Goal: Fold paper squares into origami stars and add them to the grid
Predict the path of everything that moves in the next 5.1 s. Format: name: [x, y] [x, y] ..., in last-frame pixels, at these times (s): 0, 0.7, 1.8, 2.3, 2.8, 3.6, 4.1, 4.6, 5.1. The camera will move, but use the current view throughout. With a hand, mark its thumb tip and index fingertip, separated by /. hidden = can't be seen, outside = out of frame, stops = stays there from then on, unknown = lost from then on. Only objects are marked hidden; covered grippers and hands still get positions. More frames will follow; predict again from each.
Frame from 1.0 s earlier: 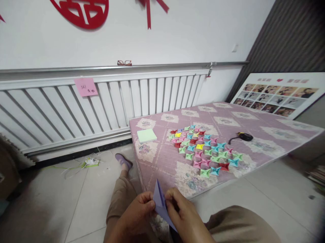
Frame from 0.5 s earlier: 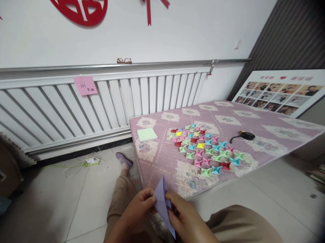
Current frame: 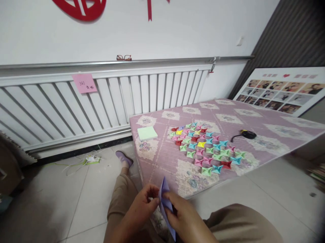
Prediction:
purple folded paper square: [165, 205] [167, 206] [166, 207] [167, 209] [167, 210] [165, 199] [171, 190] [172, 192] [172, 196]
left hand: [161, 199]/[159, 195] [159, 202]/[161, 203] [156, 206]/[156, 210] [157, 208]/[157, 212] [157, 207]/[157, 211] [156, 204]/[159, 206] [168, 196]/[164, 180] [171, 207]/[169, 209] [169, 207]/[166, 212]
right hand: [167, 208]/[158, 197] [168, 212]/[160, 204] [174, 214]/[164, 216] [175, 219]/[164, 219] [175, 217]/[167, 221] [170, 210]/[167, 210] [172, 193]/[170, 197] [173, 198]/[172, 199] [173, 195]/[175, 202]

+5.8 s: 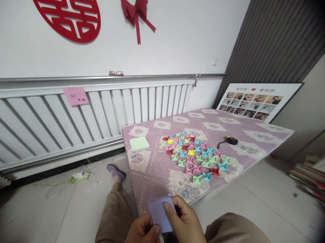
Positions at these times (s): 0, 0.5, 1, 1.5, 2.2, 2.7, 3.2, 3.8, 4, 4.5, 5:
purple folded paper square: [162, 213] [164, 213] [159, 206] [149, 198] [150, 201] [153, 203] [157, 192] [161, 192] [161, 192] [158, 193] [158, 193]
left hand: [159, 226]/[156, 234] [160, 224]/[154, 232] [154, 216]/[149, 228] [146, 212]/[148, 223] [148, 219]/[149, 226] [150, 219]/[147, 231] [155, 201]/[150, 209] [157, 198]/[153, 205] [156, 199]/[153, 206] [151, 201]/[152, 202] [163, 228]/[158, 196]
right hand: [165, 202]/[167, 212] [167, 199]/[171, 192] [171, 193]/[166, 191] [148, 212]/[149, 214] [161, 213]/[160, 197] [165, 207]/[172, 218] [163, 193]/[167, 200] [166, 188]/[165, 186] [164, 185]/[163, 182] [160, 186]/[159, 186] [159, 186]/[159, 185]

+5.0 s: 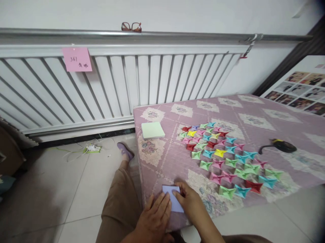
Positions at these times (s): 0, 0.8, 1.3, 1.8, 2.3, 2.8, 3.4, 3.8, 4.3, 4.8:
left hand: [174, 240]/[172, 202] [173, 232]/[172, 202] [164, 203]/[171, 198] [165, 205]/[171, 198] [165, 204]/[172, 198] [161, 205]/[167, 195] [162, 205]/[166, 193] [162, 204]/[167, 194] [163, 205]/[167, 192] [160, 207]/[166, 192]
right hand: [175, 191]/[174, 188] [175, 192]/[174, 188] [180, 200]/[179, 188] [181, 206]/[180, 191] [170, 224]/[165, 209] [166, 228]/[165, 209] [181, 233]/[178, 213] [163, 223]/[162, 197] [176, 210]/[178, 188] [165, 235]/[163, 204]

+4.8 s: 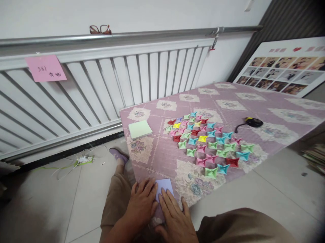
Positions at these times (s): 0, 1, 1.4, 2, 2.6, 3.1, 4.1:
left hand: [154, 201]/[158, 185] [161, 224]/[160, 189] [169, 230]/[161, 191] [159, 190]/[159, 181] [160, 191]/[162, 180] stops
right hand: [161, 226]/[157, 197] [173, 224]/[165, 200] [174, 203]/[173, 189] [169, 190]/[168, 178] [170, 191]/[167, 181] [169, 191]/[171, 187] [168, 192]/[171, 186]

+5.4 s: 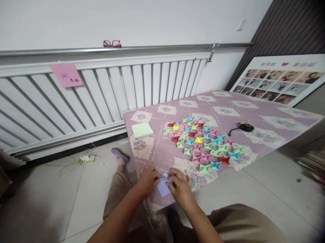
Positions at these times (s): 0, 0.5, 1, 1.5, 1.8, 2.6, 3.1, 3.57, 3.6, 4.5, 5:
left hand: [158, 179]/[160, 179] [157, 181]/[158, 181] [156, 183]/[157, 185] [156, 185]/[158, 185] [155, 187]/[158, 184] [158, 194]/[162, 187] [151, 190]/[155, 181] [159, 194]/[162, 184] [160, 195]/[162, 185] [165, 207]/[167, 190] [165, 208]/[168, 190]
right hand: [168, 183]/[168, 183] [169, 183]/[169, 186] [171, 188]/[168, 192] [171, 189]/[166, 190] [171, 190]/[166, 188] [170, 195]/[165, 187] [160, 197]/[159, 188] [162, 198]/[159, 187] [162, 198]/[159, 187] [171, 182]/[170, 175] [170, 178]/[170, 179]

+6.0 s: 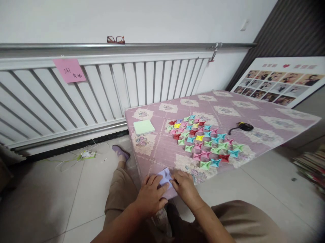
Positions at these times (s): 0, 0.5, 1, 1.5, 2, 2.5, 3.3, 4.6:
left hand: [167, 200]/[169, 184] [161, 188]/[165, 184] [159, 188]/[167, 180] [160, 191]/[168, 184] [160, 194]/[167, 186] [161, 198]/[167, 188] [161, 206]/[167, 186] [163, 204]/[161, 182]
right hand: [173, 179]/[172, 181] [171, 181]/[172, 186] [171, 183]/[172, 186] [172, 184]/[171, 185] [179, 188]/[175, 184] [166, 194]/[163, 183] [164, 195]/[164, 181] [170, 197]/[167, 184]

